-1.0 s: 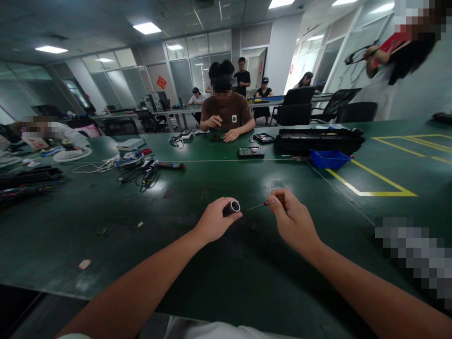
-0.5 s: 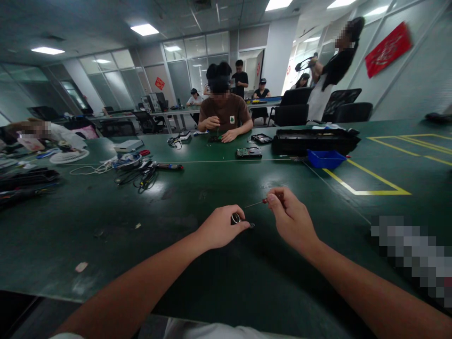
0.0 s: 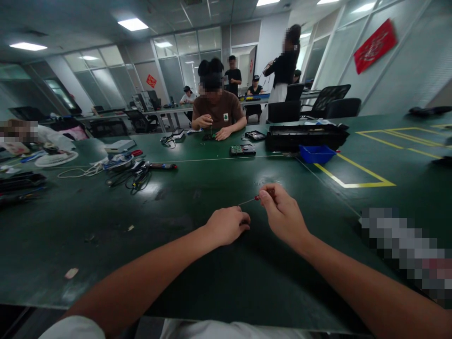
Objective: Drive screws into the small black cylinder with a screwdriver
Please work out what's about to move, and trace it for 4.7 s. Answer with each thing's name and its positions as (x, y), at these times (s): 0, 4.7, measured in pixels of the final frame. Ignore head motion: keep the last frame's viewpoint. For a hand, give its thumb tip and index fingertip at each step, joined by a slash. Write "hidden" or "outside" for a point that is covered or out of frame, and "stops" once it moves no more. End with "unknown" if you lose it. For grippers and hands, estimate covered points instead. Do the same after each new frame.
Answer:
thin screwdriver with red and amber handle: (256, 198) (248, 204)
left hand: (249, 227)/(249, 225) (75, 210)/(78, 203)
right hand: (261, 192)/(258, 196) (251, 197)/(249, 200)

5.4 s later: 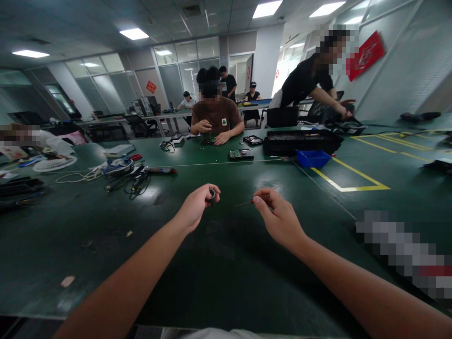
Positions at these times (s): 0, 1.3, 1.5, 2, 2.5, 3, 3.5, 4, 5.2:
small black cylinder with silver rim: (211, 196) (227, 211) (227, 211) (227, 213) (227, 213) (227, 214) (230, 215) (228, 214) (227, 212)
thin screwdriver with red and amber handle: (251, 202) (245, 208) (245, 209) (247, 210) (248, 211) (248, 212) (255, 202) (250, 204) (248, 210)
left hand: (212, 197)/(219, 194) (233, 218)/(234, 207) (233, 218)/(233, 207) (234, 220)/(234, 209) (234, 221)/(235, 209) (234, 221)/(235, 210) (236, 225)/(239, 212) (236, 223)/(235, 208) (231, 219)/(230, 214)
right hand: (255, 197)/(253, 197) (248, 204)/(257, 214) (247, 205)/(263, 218) (249, 204)/(247, 210) (250, 204)/(243, 203) (250, 206)/(243, 198) (261, 190)/(257, 197) (253, 198)/(251, 202) (249, 204)/(244, 199)

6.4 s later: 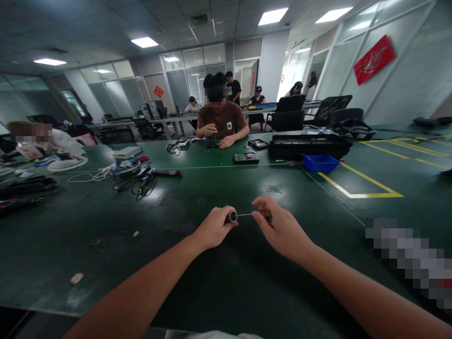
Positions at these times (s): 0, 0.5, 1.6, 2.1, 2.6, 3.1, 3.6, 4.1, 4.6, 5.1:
thin screwdriver with red and amber handle: (252, 215) (252, 216) (252, 215) (253, 217) (252, 214) (258, 204) (252, 209) (250, 212) stops
right hand: (254, 213)/(251, 205) (254, 212)/(250, 206) (254, 212)/(251, 206) (255, 209)/(251, 207) (256, 209)/(252, 208) (263, 194)/(261, 199) (254, 205)/(255, 207) (252, 208)/(260, 219) (253, 211)/(248, 204) (254, 212)/(251, 208)

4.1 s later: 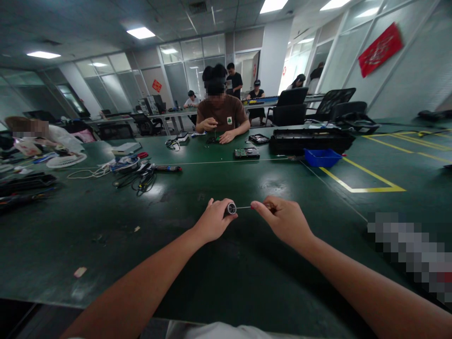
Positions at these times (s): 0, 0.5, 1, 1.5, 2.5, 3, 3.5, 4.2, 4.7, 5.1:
right hand: (253, 203)/(261, 214) (254, 206)/(249, 199) (255, 207)/(252, 203) (254, 206)/(253, 202) (257, 200)/(252, 201) (258, 200)/(252, 200) (255, 206)/(253, 198) (261, 195)/(259, 201) (257, 202)/(255, 206) (258, 202)/(256, 204)

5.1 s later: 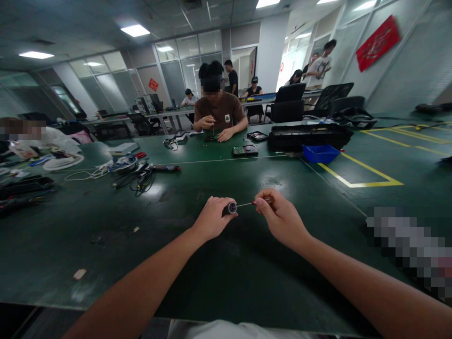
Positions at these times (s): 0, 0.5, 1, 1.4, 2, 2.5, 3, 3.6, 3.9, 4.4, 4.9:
right hand: (257, 199)/(255, 202) (255, 199)/(255, 202) (257, 201)/(251, 197) (256, 200)/(250, 195) (254, 205)/(249, 196) (260, 192)/(257, 197) (260, 192)/(256, 196) (255, 194)/(262, 211) (251, 202)/(264, 217) (249, 209)/(247, 205) (251, 211)/(244, 200)

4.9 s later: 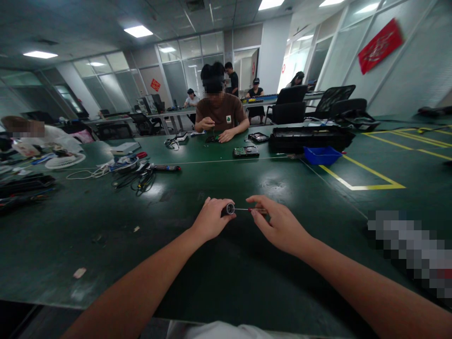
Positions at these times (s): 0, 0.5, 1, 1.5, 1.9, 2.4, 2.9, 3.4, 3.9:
thin screwdriver with red and amber handle: (251, 210) (251, 211) (250, 211) (249, 210) (251, 211) (252, 211) (253, 211) (259, 201) (254, 204)
right hand: (251, 213)/(245, 201) (250, 214)/(245, 200) (252, 212)/(246, 202) (252, 212)/(248, 203) (254, 208)/(249, 205) (254, 206)/(250, 203) (255, 203)/(250, 204) (265, 190)/(261, 197) (257, 197)/(255, 201)

